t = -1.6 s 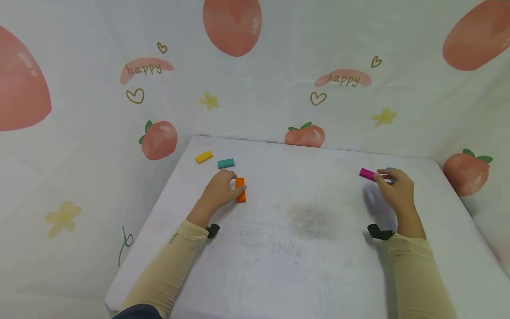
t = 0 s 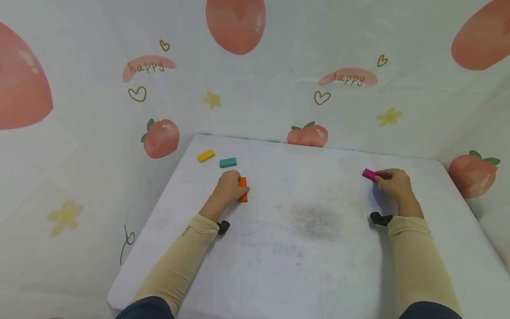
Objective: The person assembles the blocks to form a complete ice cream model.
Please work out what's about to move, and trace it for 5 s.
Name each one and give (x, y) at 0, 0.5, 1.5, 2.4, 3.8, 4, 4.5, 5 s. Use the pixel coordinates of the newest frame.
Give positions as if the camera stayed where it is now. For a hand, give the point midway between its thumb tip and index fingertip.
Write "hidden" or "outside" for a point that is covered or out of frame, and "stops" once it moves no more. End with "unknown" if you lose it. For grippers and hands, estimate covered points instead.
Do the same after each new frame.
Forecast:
orange rectangular block: (243, 189) (243, 189) (246, 193) (251, 199) (260, 207) (261, 208) stops
magenta rectangular block: (371, 175) (371, 175) (368, 178) (362, 178) (351, 180) (348, 180) (345, 181) (342, 181)
left hand: (241, 185) (242, 185) (245, 190) (251, 195) (261, 204) (262, 205) (263, 206) (265, 207)
right hand: (377, 176) (376, 177) (374, 178) (367, 179) (355, 181) (354, 181) (350, 182) (346, 182)

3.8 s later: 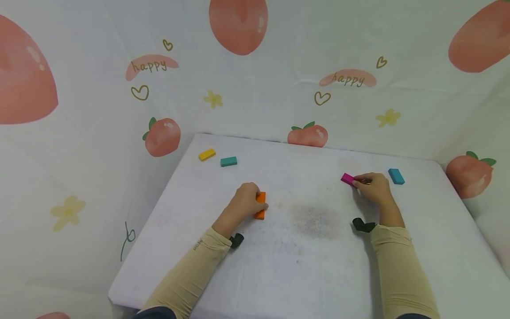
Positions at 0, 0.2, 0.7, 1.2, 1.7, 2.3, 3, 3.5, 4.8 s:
orange rectangular block: (261, 206) (261, 206) (263, 207) (265, 208) (266, 209) (269, 212) (272, 215) (275, 217) (277, 219)
magenta rectangular block: (350, 180) (348, 180) (344, 181) (341, 181) (336, 181) (331, 182) (324, 183) (316, 185) (297, 190)
left hand: (261, 202) (262, 203) (263, 205) (265, 206) (266, 207) (270, 210) (274, 213) (276, 214) (279, 216)
right hand: (355, 181) (353, 181) (349, 181) (345, 181) (341, 182) (335, 183) (328, 184) (320, 186) (299, 192)

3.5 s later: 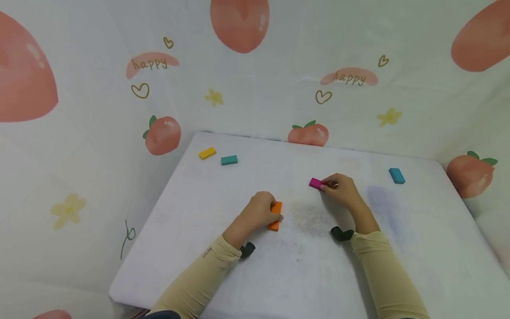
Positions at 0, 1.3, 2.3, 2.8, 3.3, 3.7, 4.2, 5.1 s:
magenta rectangular block: (317, 184) (297, 189) (286, 194) (282, 196) (281, 198) stops
left hand: (277, 213) (279, 215) (279, 216) (279, 217) (279, 217) (279, 218) (280, 217) (274, 200)
right hand: (321, 185) (300, 191) (288, 195) (284, 198) (282, 199) stops

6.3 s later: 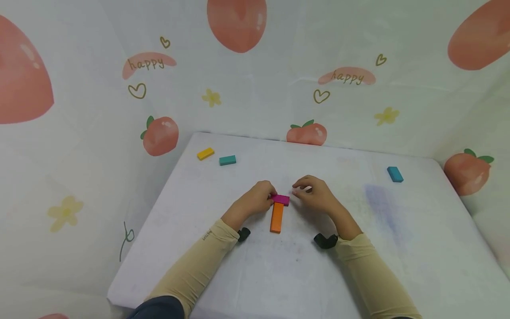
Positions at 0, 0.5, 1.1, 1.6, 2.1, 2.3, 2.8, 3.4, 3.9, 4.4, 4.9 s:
blue rectangular block: (395, 174) (395, 174) (395, 174) (392, 173) (394, 174) (394, 174) (394, 174) (392, 173) (388, 174) (383, 174) (381, 174)
right hand: (292, 191) (326, 171) (371, 166) (387, 169) (399, 173) (400, 176) (400, 177) (397, 176) (392, 177) (388, 177) (385, 177)

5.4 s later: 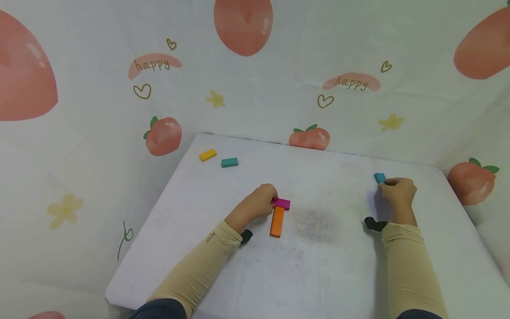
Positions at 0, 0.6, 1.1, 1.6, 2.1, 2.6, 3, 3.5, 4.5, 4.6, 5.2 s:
blue rectangular block: (381, 180) (376, 179) (371, 178) (366, 179) (360, 178) (354, 177) (351, 177) (346, 177) (336, 177) (335, 178) (329, 178)
right hand: (385, 183) (381, 183) (375, 182) (370, 182) (364, 181) (357, 180) (354, 180) (349, 180) (339, 179) (338, 179) (332, 180)

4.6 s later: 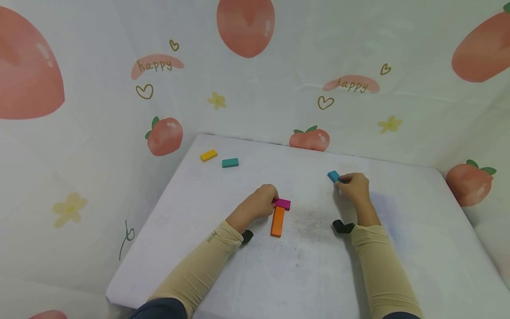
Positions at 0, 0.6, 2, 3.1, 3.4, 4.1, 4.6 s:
blue rectangular block: (335, 178) (329, 179) (318, 179) (308, 181) (305, 181) (297, 184) (291, 186)
right hand: (338, 180) (332, 180) (321, 182) (311, 184) (308, 185) (299, 187) (293, 191)

